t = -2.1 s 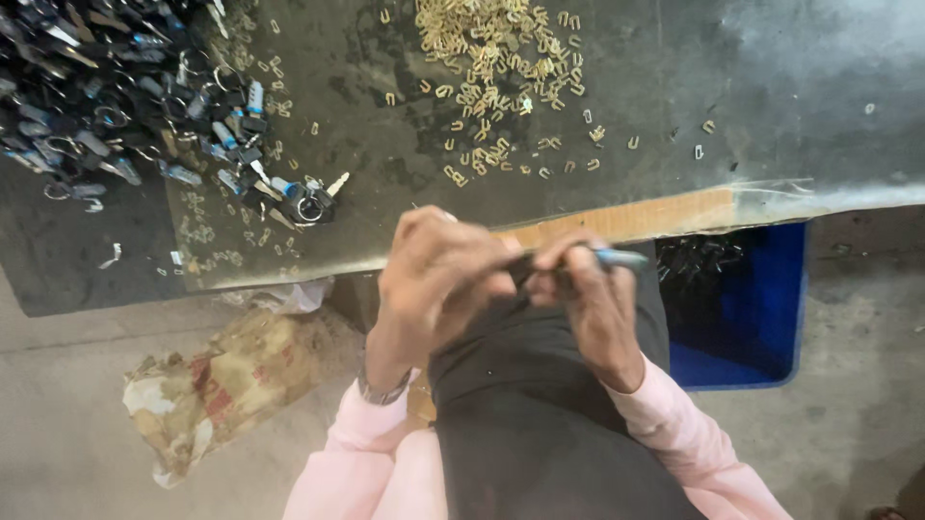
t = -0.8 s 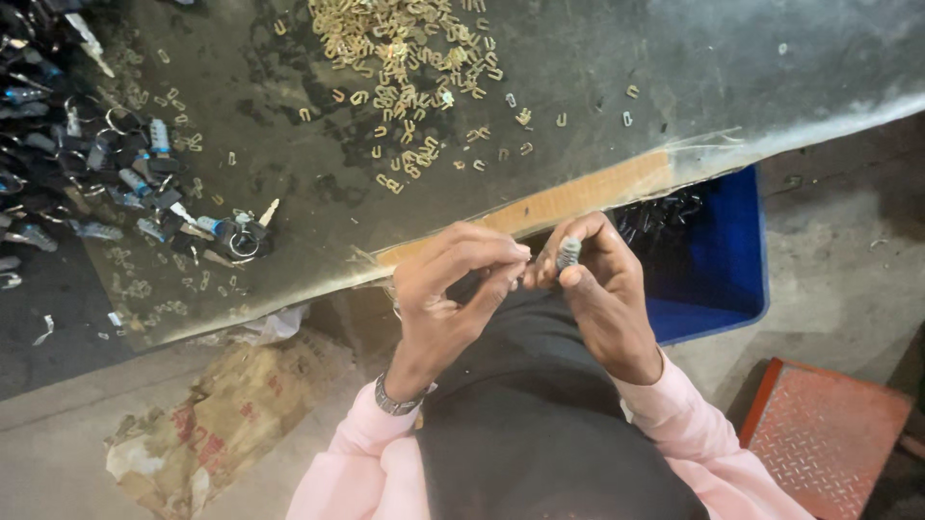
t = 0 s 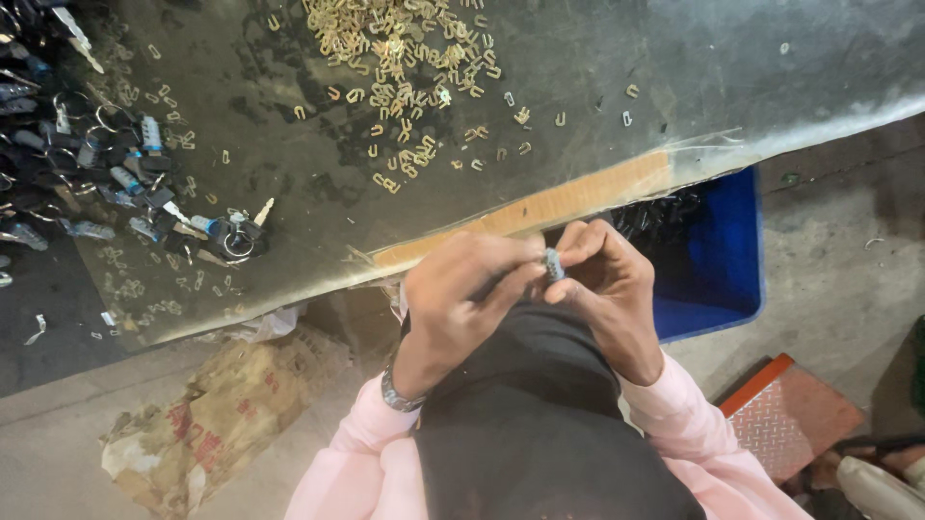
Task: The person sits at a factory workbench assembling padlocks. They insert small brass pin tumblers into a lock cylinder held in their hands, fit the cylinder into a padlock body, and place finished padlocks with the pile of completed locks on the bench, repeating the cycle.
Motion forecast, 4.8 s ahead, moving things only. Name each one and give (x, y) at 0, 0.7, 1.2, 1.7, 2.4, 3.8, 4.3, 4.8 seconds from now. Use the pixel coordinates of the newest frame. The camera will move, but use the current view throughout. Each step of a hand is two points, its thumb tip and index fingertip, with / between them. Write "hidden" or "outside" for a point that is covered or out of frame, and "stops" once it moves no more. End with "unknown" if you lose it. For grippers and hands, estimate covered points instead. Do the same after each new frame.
grey lock cylinder with key: (554, 264) (466, 278) (493, 251) (561, 264) hidden hidden hidden hidden
grey lock cylinder with key: (210, 227) (210, 227) (210, 227) (210, 227) (210, 227) (536, 257) (540, 256) (527, 257)
black tubular lock body: hidden hidden (681, 220) (593, 267) hidden hidden hidden hidden
small brass U-shaped clip: hidden hidden hidden hidden hidden (425, 187) (448, 226) (472, 267)
left hand: (535, 267)/(526, 233) (485, 293)/(478, 262) (478, 271)/(500, 263) (534, 270)/(526, 253) (408, 261)/(404, 244) (463, 263)/(412, 187) (453, 262)/(443, 249) (463, 272)/(452, 255)

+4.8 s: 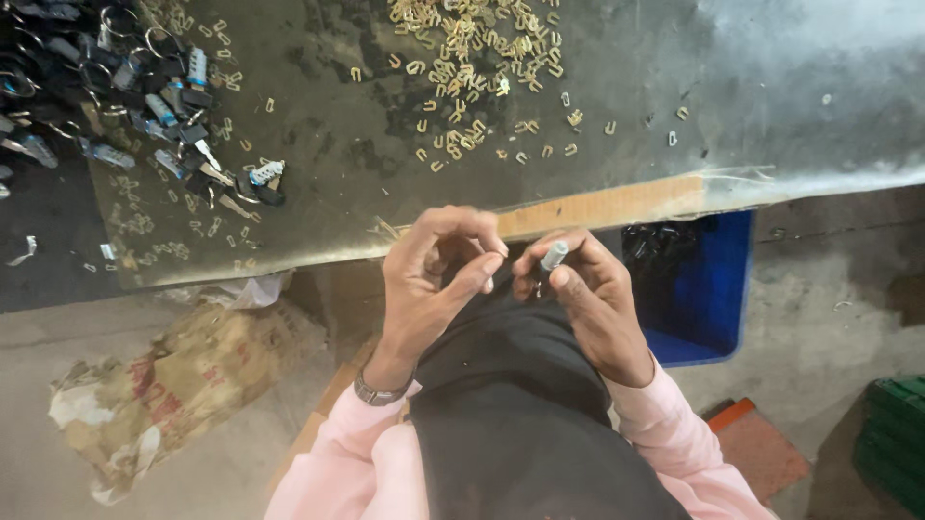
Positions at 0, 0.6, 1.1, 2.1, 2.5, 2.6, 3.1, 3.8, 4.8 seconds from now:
grey lock cylinder with key: (554, 257) (535, 317) (484, 323) (508, 241) (486, 206) (477, 208) (483, 204) (553, 253) hidden
black tubular lock body: hidden hidden hidden hidden hidden hidden outside (625, 246) (666, 286)
small brass U-shaped clip: (504, 256) (504, 329) (452, 350) hidden hidden hidden hidden hidden hidden
left hand: (495, 260)/(488, 241) (492, 332)/(489, 317) (444, 345)/(433, 344) (497, 239)/(495, 211) (499, 212)/(497, 189) (490, 209)/(489, 191) (469, 215)/(487, 179) (534, 257)/(543, 259) (414, 226)/(417, 214)
right hand: (555, 273)/(540, 255) (547, 333)/(524, 315) (498, 331)/(475, 302) (518, 246)/(508, 239) (755, 22)/outside unknown

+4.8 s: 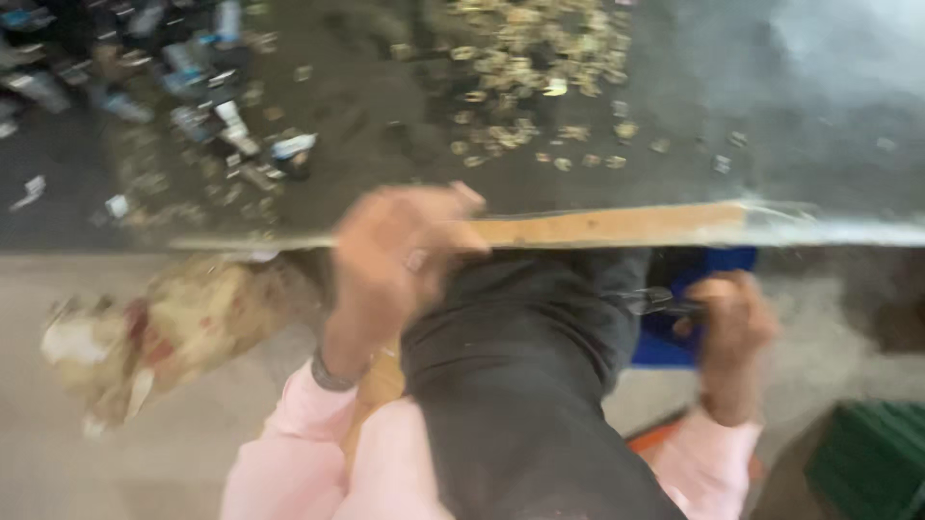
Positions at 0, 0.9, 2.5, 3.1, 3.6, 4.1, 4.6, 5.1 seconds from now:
grey lock cylinder with key: (292, 147) (532, 275) (556, 271) (559, 280) (494, 261) (506, 232) (534, 248) (550, 270)
black tubular lock body: hidden hidden hidden hidden hidden outside (685, 261) (615, 294)
left hand: (454, 238)/(456, 224) (524, 240)/(507, 180) (548, 272)/(551, 260) (560, 287)/(567, 262) (526, 285)/(524, 257) (490, 248)/(532, 218) (526, 257)/(537, 268) (539, 275)/(542, 275)
right hand: (712, 289)/(693, 299) (563, 271)/(527, 268) (564, 296)/(575, 270) (555, 303)/(583, 286) unknown

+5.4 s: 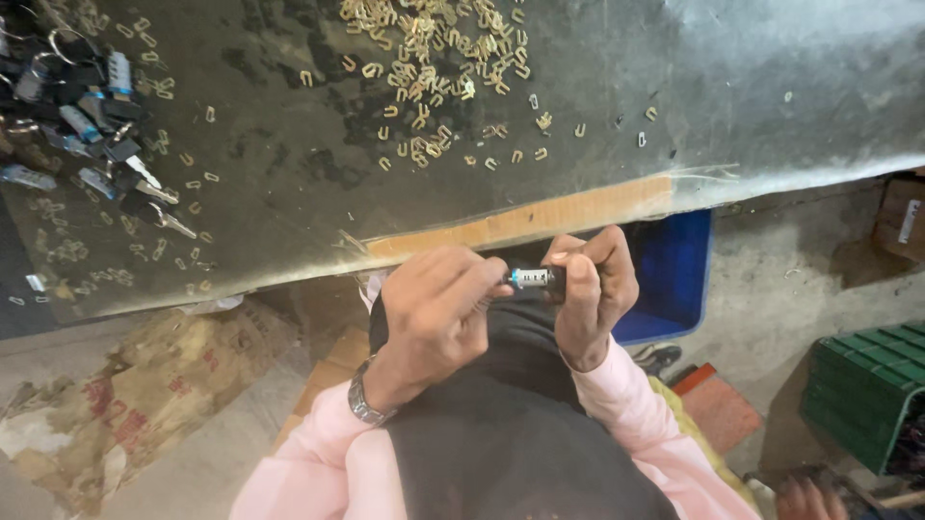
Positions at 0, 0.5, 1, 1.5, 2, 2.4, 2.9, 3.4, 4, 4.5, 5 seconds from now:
grey lock cylinder with key: (95, 182) (95, 182) (135, 197) (177, 213) (571, 275) (536, 248) (528, 263) (544, 261) (530, 265) (531, 264) (472, 282)
small brass U-shaped clip: hidden hidden hidden hidden (414, 151) (448, 197) (488, 253) (513, 262) (519, 261) hidden hidden
left hand: (500, 284)/(501, 272) (530, 304)/(537, 286) (168, 208)/(140, 196) (196, 221)/(162, 214) (459, 248)/(417, 176) (440, 268)/(434, 253) (470, 256)/(466, 244) (499, 266)/(499, 244) (505, 263)/(502, 253) (516, 268)/(510, 243) (481, 292)/(477, 266)
right hand: (581, 257)/(572, 263) (568, 255)/(559, 275) (719, 240)/(724, 234) (458, 301)/(438, 292) (550, 278)/(522, 268) (542, 261)/(510, 237) (517, 283)/(520, 259) (540, 282)/(539, 255) (543, 276)/(539, 259) (524, 279)/(541, 265) unknown

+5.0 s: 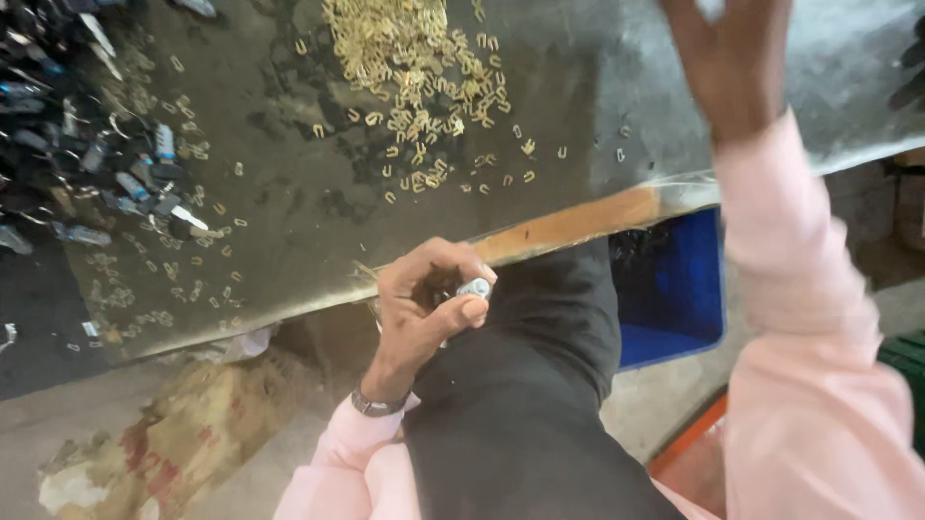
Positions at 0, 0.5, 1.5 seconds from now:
grey lock cylinder with key: (473, 290) (442, 253) (550, 272)
black tubular lock body: hidden outside (583, 274)
left hand: (482, 300)/(478, 278) (421, 270)/(452, 235) (527, 277)/(519, 262)

